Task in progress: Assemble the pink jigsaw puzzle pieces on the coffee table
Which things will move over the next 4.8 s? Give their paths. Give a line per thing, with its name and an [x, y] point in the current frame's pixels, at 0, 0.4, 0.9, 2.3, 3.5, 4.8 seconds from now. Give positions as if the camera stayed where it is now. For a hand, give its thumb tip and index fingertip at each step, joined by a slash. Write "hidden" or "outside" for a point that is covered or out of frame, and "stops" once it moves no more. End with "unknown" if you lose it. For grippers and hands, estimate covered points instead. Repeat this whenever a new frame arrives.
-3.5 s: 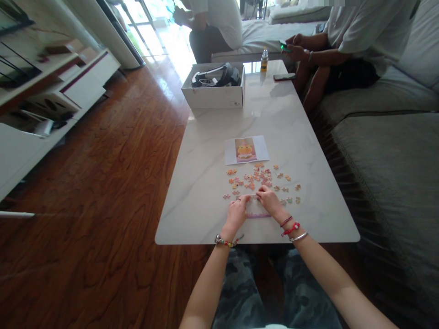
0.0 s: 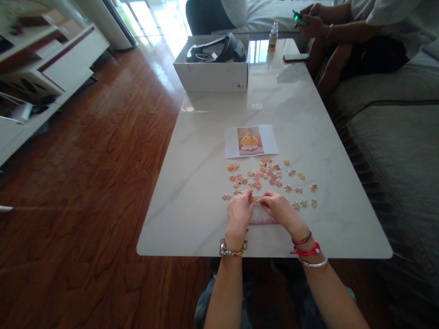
right hand: [262, 204]/[260, 207] [262, 203]/[261, 208] [263, 202]/[260, 207] [265, 202]/[263, 202] [276, 194]/[272, 197] [295, 200]/[291, 196]

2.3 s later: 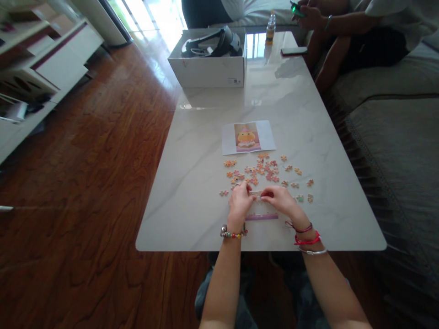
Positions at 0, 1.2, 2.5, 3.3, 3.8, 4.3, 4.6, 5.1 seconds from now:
right hand: [261, 198]/[260, 197] [272, 189]/[268, 192] [292, 195]/[287, 191] [276, 201]/[275, 203] [260, 200]/[258, 197] [259, 197]/[254, 197] [258, 196]/[254, 199] [258, 196]/[255, 201]

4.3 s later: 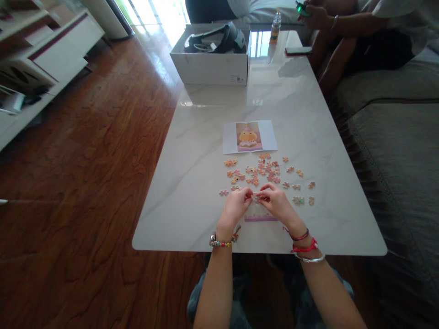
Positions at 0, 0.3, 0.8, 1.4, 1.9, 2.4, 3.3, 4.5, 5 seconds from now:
right hand: [260, 198]/[255, 198] [259, 197]/[255, 200] [259, 197]/[256, 202] [261, 203]/[253, 201] [259, 202]/[254, 201] [259, 203]/[255, 203] [261, 204]/[257, 203] [267, 196]/[264, 198] [283, 191]/[279, 189]

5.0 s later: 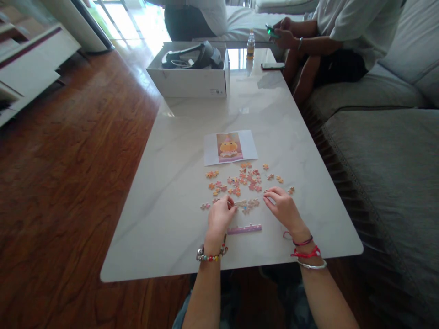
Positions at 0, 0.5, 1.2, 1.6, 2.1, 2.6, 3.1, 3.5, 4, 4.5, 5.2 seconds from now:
small section of joined puzzle pieces: [244, 205] [241, 205] [234, 207] [238, 206] [240, 204] [237, 206] [232, 207] [230, 208] [227, 209] [223, 210] [223, 210]
pale pink-green puzzle piece: hidden hidden hidden hidden hidden hidden hidden [236, 203] [232, 200] [186, 196] [185, 208]
pale blue-pink puzzle piece: hidden hidden hidden hidden hidden hidden hidden hidden hidden [257, 210] [247, 206]
left hand: [234, 209]/[233, 207] [232, 210]/[236, 205] [223, 210]/[228, 206] [227, 207]/[232, 203] [234, 204]/[237, 199] [232, 208]/[235, 206] [231, 208]/[233, 205] [241, 203]/[242, 208] [236, 199]/[235, 204] [198, 192]/[198, 197] [186, 206]/[187, 207]
right hand: [264, 200]/[260, 199] [264, 200]/[260, 198] [249, 210]/[245, 199] [274, 196]/[271, 195] [271, 197]/[268, 192] [243, 210]/[240, 203] [240, 205]/[239, 202] [238, 207]/[239, 205] [234, 205]/[237, 203] [247, 205]/[250, 201] [243, 205]/[242, 199]

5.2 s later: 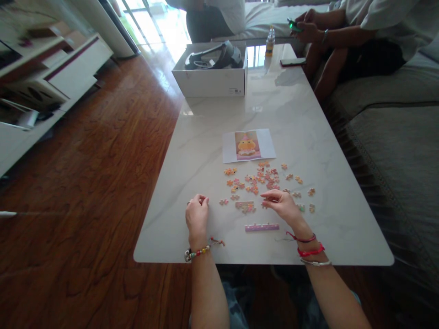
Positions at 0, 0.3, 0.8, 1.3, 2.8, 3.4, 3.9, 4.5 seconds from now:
pale pink-green puzzle piece: [206, 201] [205, 202] [203, 204] [203, 204] [206, 201] [213, 194] [218, 188] [218, 188]
pale blue-pink puzzle piece: [265, 204] [265, 199] [270, 201] [270, 206] [267, 203] [267, 203] [267, 203] [255, 202]
left hand: [207, 200]/[207, 201] [212, 192]/[207, 190] [269, 203]/[272, 206] [269, 209]/[273, 214] [208, 202]/[207, 201] [228, 193]/[229, 190] [251, 211]/[254, 205] [250, 211]/[253, 205]
right hand: [262, 202]/[260, 197] [263, 199]/[263, 192] [271, 200]/[274, 197] [272, 206]/[273, 203] [282, 197]/[276, 186] [283, 203]/[280, 201] [272, 201]/[271, 201] [256, 202]/[249, 193]

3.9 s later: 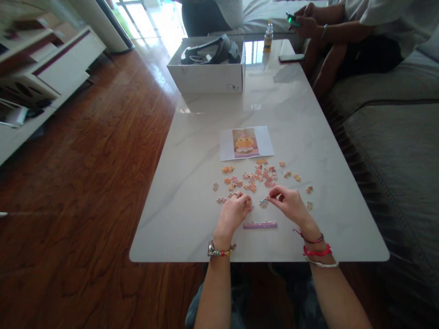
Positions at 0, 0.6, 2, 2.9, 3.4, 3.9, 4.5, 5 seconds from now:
small section of joined puzzle pieces: [248, 204] [248, 202] [239, 202] [244, 201] [244, 200] [250, 203] [242, 201] [242, 201]
pale blue-pink puzzle piece: [265, 201] [253, 200] [255, 202] [256, 204] [266, 201] stops
pale green puzzle piece: [300, 206] [300, 206] [300, 206] [300, 206] hidden hidden [284, 198] [276, 193]
left hand: [249, 209]/[251, 203] [248, 209]/[251, 203] [249, 211]/[253, 206] [247, 211]/[251, 203] [247, 211]/[250, 201] [241, 200]/[246, 198] [222, 201]/[222, 201] [271, 197]/[268, 191]
right hand: [270, 199]/[269, 199] [254, 200]/[246, 191] [257, 202]/[250, 201] [257, 204]/[256, 202] [271, 197]/[267, 198] [290, 198]/[286, 198] [284, 199]/[281, 200] [283, 192]/[283, 191]

